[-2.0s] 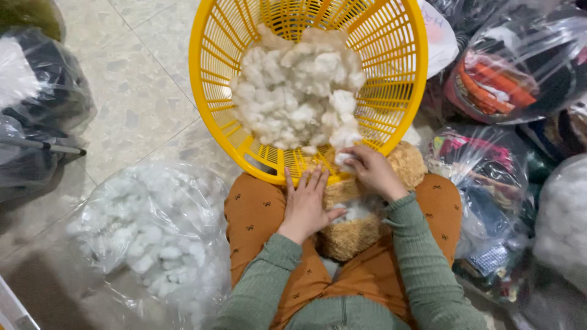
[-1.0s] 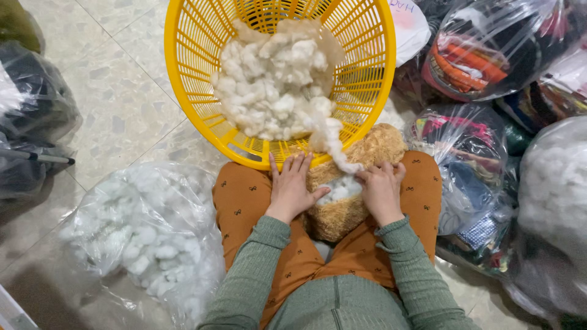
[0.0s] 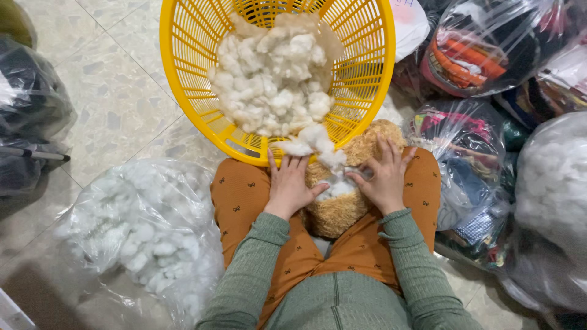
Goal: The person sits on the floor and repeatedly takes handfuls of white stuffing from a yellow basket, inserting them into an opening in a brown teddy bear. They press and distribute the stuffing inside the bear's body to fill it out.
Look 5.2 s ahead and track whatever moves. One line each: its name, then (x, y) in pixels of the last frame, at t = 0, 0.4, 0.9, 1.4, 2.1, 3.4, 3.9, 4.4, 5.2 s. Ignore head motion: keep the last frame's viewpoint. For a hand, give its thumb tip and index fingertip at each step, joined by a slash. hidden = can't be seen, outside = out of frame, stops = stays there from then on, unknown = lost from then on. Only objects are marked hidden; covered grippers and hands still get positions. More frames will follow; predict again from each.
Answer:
strand of white stuffing: (321, 149) (338, 173) (323, 176) (347, 176) (347, 172) hidden hidden hidden hidden
right hand: (347, 176)/(363, 171) (368, 166)/(378, 136) (332, 189)/(331, 181) (358, 154)/(381, 118) (344, 170)/(370, 134) (356, 169)/(367, 133) (373, 154)/(366, 132) (365, 170)/(368, 129) (369, 146)/(366, 133)

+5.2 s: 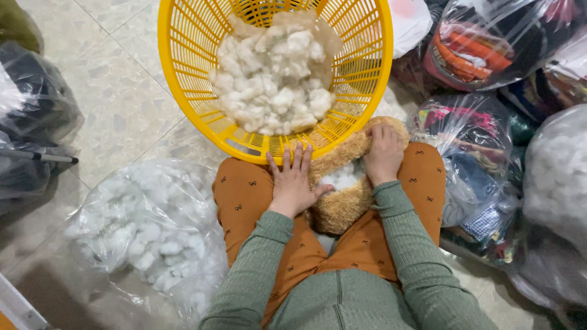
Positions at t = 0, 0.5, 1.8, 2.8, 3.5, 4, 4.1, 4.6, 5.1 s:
small clump of white stuffing: hidden hidden hidden (316, 103) (362, 146) (346, 161) (349, 162) (344, 172) (340, 178)
right hand: (373, 145)/(370, 131) (389, 161)/(380, 141) (338, 130)/(340, 108) (311, 122)/(318, 110) (362, 162)/(364, 153) (352, 184)/(364, 155) (360, 183)/(370, 148) (341, 199)/(341, 170) (360, 184)/(350, 157)

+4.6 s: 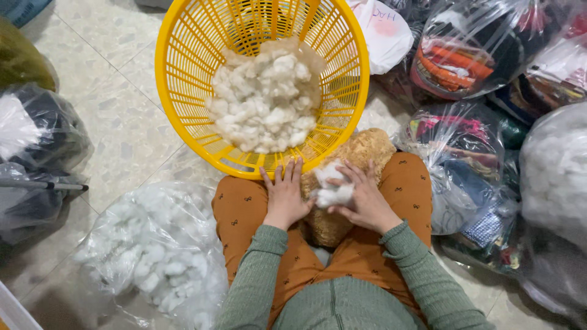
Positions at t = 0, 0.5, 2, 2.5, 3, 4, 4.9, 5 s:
small clump of white stuffing: (332, 185) (331, 190) (341, 186) (344, 187) (340, 184) hidden hidden hidden
right hand: (333, 211)/(329, 183) (352, 194)/(338, 169) (349, 180)/(364, 144) (359, 177)/(360, 152) (349, 179)/(352, 152) (363, 156)/(356, 150) (356, 150)/(353, 145) (355, 147)/(352, 138)

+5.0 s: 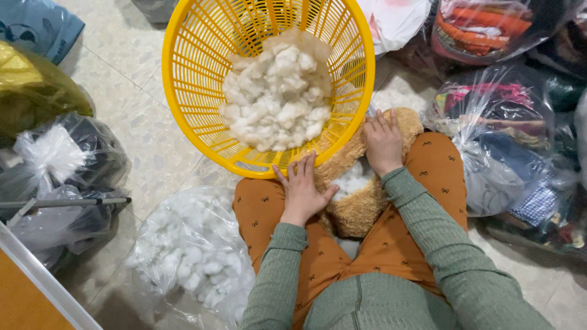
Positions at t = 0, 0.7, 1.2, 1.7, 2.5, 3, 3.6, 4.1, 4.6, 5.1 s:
brown teddy bear: (360, 180) (357, 177) (356, 180) (355, 179) (351, 173) (350, 172) (345, 171) (352, 173) (366, 187) (368, 187)
large clump of white stuffing: hidden hidden hidden hidden hidden (267, 56) (282, 60) (317, 58) (362, 134) (341, 154)
right hand: (370, 133)/(365, 124) (370, 129)/(372, 117) (358, 162)/(369, 121) (330, 162)/(328, 137) (314, 123)/(309, 97) (283, 86)/(269, 33) (300, 68)/(293, 58) (327, 78)/(333, 68) (386, 155)/(386, 129) (378, 182)/(346, 160)

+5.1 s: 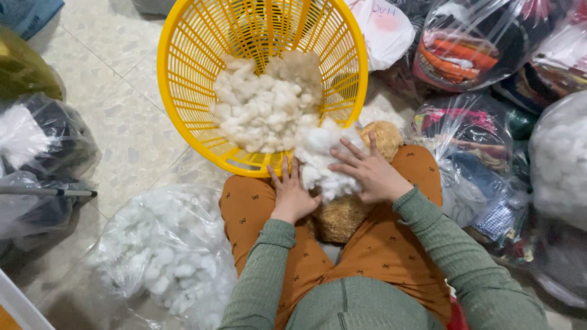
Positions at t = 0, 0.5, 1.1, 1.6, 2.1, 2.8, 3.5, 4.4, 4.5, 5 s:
large clump of white stuffing: (327, 160) (334, 108) (331, 139) (339, 155) (348, 166) (349, 171) (348, 170) (348, 171) (351, 171) (338, 177)
left hand: (323, 196)/(304, 163) (332, 196)/(301, 153) stops
right hand: (359, 190)/(331, 167) (356, 130)/(338, 108) (355, 154)/(348, 120) (352, 169)/(358, 164) (371, 171)/(367, 142) (366, 181)/(366, 167) (360, 188)/(362, 184) (351, 160)/(352, 149) (363, 137)/(366, 122) (345, 183)/(353, 176)

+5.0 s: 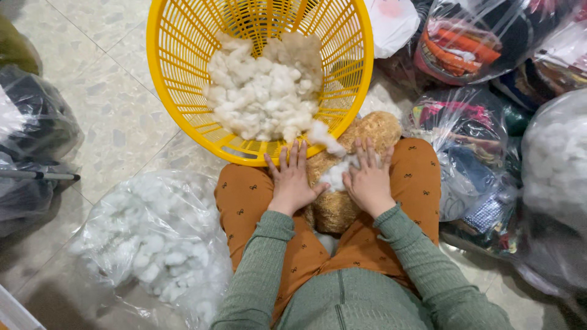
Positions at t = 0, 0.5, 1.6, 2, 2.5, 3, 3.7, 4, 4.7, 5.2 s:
large clump of white stuffing: (338, 170) (336, 170) (349, 174) (348, 174) (351, 177) (349, 175) (351, 172) (348, 176) (345, 179) (336, 179)
right hand: (345, 176)/(353, 169) (336, 148)/(343, 137) (358, 157)/(370, 148) (359, 144)/(361, 130) (355, 157)/(354, 126) (371, 158)/(365, 135) (369, 153)/(360, 130) (358, 160)/(359, 123) (353, 160)/(347, 134) (351, 152)/(343, 129)

